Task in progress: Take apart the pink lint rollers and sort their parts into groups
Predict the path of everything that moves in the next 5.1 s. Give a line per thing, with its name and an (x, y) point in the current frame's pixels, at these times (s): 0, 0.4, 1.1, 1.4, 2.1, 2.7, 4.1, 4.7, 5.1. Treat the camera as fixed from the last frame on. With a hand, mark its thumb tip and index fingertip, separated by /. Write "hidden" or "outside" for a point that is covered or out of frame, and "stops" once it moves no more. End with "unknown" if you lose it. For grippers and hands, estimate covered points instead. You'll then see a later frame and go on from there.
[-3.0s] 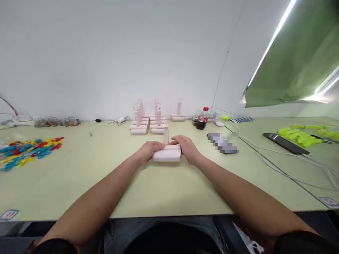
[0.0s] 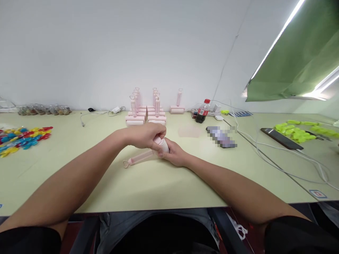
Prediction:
pink lint roller frame: (158, 148) (155, 146) (149, 146) (145, 148) (147, 153) stops
white adhesive roll: (164, 145) (162, 146) (165, 136) (166, 137) (166, 144) (164, 142) stops
round pink end cap: hidden hidden hidden (159, 131) (156, 143) (153, 142) (151, 143) stops
clear pink roller handle: (143, 157) (141, 158) (134, 150) (136, 148) hidden hidden hidden hidden hidden
pink hanging loop plug: (127, 164) (125, 164) (122, 156) hidden hidden hidden hidden hidden hidden
left hand: (177, 151)/(175, 141) (173, 154)/(171, 142) (163, 134)/(167, 133) (166, 139)/(172, 136) (173, 145)/(176, 142) (169, 144)/(172, 140) (167, 147)/(170, 142) stops
right hand: (174, 154)/(174, 148) (171, 155)/(172, 148) (175, 141)/(177, 138) (178, 145)/(180, 137) (183, 149)/(180, 142) (191, 144)/(184, 137) (191, 146)/(184, 138) (191, 146)/(184, 136) (185, 146)/(182, 134)

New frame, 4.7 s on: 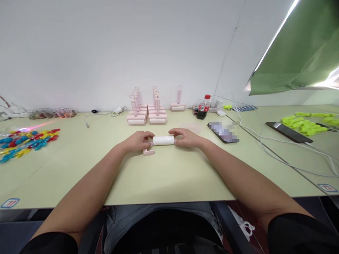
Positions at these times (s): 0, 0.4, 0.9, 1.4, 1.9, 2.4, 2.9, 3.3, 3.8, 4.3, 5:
pink lint roller frame: (147, 151) (147, 151) (148, 151) (147, 151) (146, 151) (146, 151) (147, 152) (144, 146) (140, 143) (123, 110) (146, 118)
white adhesive roll: (164, 140) (163, 138) (208, 114) (206, 121) (199, 123) stops
round pink end cap: (151, 143) (150, 143) (142, 141) (132, 139) (122, 137) stops
clear pink roller handle: hidden hidden hidden hidden hidden hidden hidden hidden hidden (119, 135) (142, 140)
left hand: (167, 145)/(171, 138) (168, 144)/(172, 139) (168, 144)/(170, 139) (168, 144)/(171, 139) (168, 145)/(170, 139) (167, 145)/(170, 139) (165, 147)/(170, 143) (156, 140)/(164, 133) (150, 147)/(150, 144) (142, 118)/(139, 120) (167, 126)/(161, 127)
right hand: (192, 143)/(185, 134) (186, 143)/(183, 132) (222, 111)/(233, 100) (220, 118)/(226, 110) (213, 120)/(216, 113) (213, 119)/(217, 111) (193, 144)/(188, 145) (178, 150)/(172, 145) (168, 152)/(165, 147) (134, 152)/(142, 139) (164, 140)/(168, 130)

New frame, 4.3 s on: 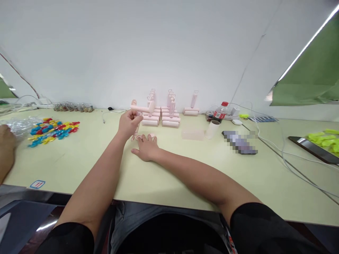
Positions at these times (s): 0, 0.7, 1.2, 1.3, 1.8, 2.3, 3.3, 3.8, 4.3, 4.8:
pink lint roller frame: (142, 109) (163, 118) (186, 134) (180, 139) (178, 147) (176, 147) (167, 140) (163, 139) (165, 135) (165, 135)
clear pink roller handle: (136, 131) (157, 138) (189, 152) (189, 153) hidden hidden (177, 154) (178, 150) (176, 149) (173, 146)
pink hanging loop plug: hidden (153, 149) (196, 167) (201, 166) hidden hidden hidden hidden hidden hidden
left hand: (158, 118)/(155, 119) (182, 128)/(176, 128) (189, 137)/(188, 135) (189, 137)/(187, 134) (199, 147)/(198, 148) (198, 147)/(196, 149) (182, 139)/(181, 140) (178, 142)/(173, 131) (180, 142)/(173, 130) (177, 140)/(169, 127)
right hand: (146, 149)/(154, 138) (178, 141)/(181, 132) (197, 139)/(195, 144) (196, 145)/(196, 152) (195, 155)/(192, 155) (195, 151)/(190, 154) (191, 160)/(188, 156) (192, 154)/(188, 149) (190, 153)/(185, 145) (189, 152)/(185, 143)

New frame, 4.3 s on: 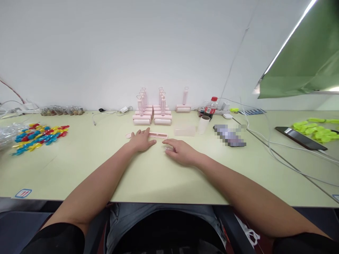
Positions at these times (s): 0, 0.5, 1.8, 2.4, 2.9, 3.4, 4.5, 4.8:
pink lint roller frame: (158, 135) (158, 135) (164, 134) (147, 127) (147, 127) (147, 127) (146, 127) (148, 131)
clear pink roller handle: (169, 147) (166, 145) (169, 146) (169, 147) (173, 146) (178, 139) (175, 143) (175, 144)
left hand: (173, 140)/(166, 129) (170, 139)/(162, 127) (182, 144)/(180, 133) (158, 139)/(149, 132) (188, 146)/(187, 135) (190, 137)/(188, 132) (161, 136)/(163, 129) (158, 136)/(160, 138)
right hand: (183, 151)/(178, 143) (181, 150)/(178, 141) (184, 149)/(181, 143) (185, 150)/(181, 144) (191, 151)/(185, 148) (195, 143)/(189, 136) (193, 148)/(188, 143) (192, 149)/(187, 142)

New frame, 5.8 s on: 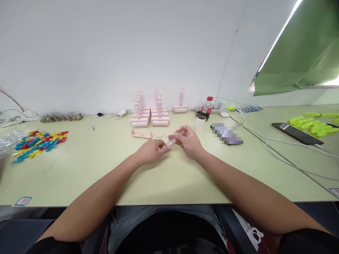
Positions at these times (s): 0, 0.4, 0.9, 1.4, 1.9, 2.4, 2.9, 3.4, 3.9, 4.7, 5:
clear pink roller handle: (175, 138) (169, 144) (168, 146) (167, 147) (166, 149) (164, 160) (124, 130) stops
pink hanging loop plug: (165, 147) (159, 147) (157, 148) (127, 129) (120, 134) stops
pink lint roller: hidden hidden hidden hidden hidden hidden (139, 120) (139, 120) (140, 119) (163, 129) (162, 134)
clear roller cover: hidden hidden hidden hidden hidden hidden hidden hidden (140, 124) (170, 135) (170, 139)
left hand: (187, 146)/(178, 153) (186, 147)/(177, 151) (185, 151)/(175, 155) (146, 128)/(143, 128) (141, 138)/(139, 133) (188, 151)/(184, 150) (141, 125)/(138, 125) (147, 122)/(140, 121) (154, 105)/(153, 98) (154, 101)/(154, 107) (177, 137)/(174, 137)
right hand: (190, 133)/(196, 131) (188, 134)/(184, 141) (189, 141)/(182, 144) (184, 150)/(180, 145) (179, 151)/(179, 148) (174, 162)/(184, 163) (176, 156)/(178, 156) (177, 156)/(177, 156) (177, 156)/(177, 156) (180, 143)/(180, 134) (181, 144)/(184, 134)

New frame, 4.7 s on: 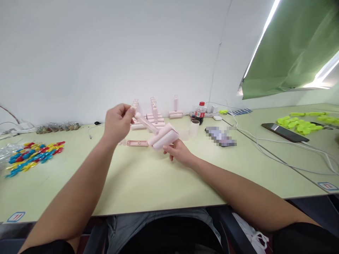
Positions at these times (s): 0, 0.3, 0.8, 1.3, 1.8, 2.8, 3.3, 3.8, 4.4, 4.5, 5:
pink lint roller: (159, 135) (159, 140) (143, 132) (150, 137) (152, 138) (161, 150) (160, 150) (159, 150) (160, 148) (161, 148) (163, 144)
clear roller cover: (166, 140) (167, 144) (176, 139) (177, 142) (176, 140) (181, 140) stops
left hand: (150, 109)/(150, 114) (173, 142)/(171, 142) (160, 132)/(158, 138) (166, 135)/(164, 142) (168, 137)/(167, 143) (178, 150)/(176, 142) (174, 153)/(174, 142) (171, 152)/(171, 141) (174, 148)/(173, 139) (172, 146)/(173, 138) (172, 136)/(177, 135)
right hand: (177, 147)/(177, 139) (178, 148)/(180, 139) (195, 144)/(191, 133) (201, 144)/(193, 137) (199, 142)/(194, 133) (178, 160)/(177, 151) (178, 159)/(175, 151) (176, 158)/(172, 148) (176, 155)/(175, 148) (176, 155)/(176, 148) (177, 149)/(179, 145)

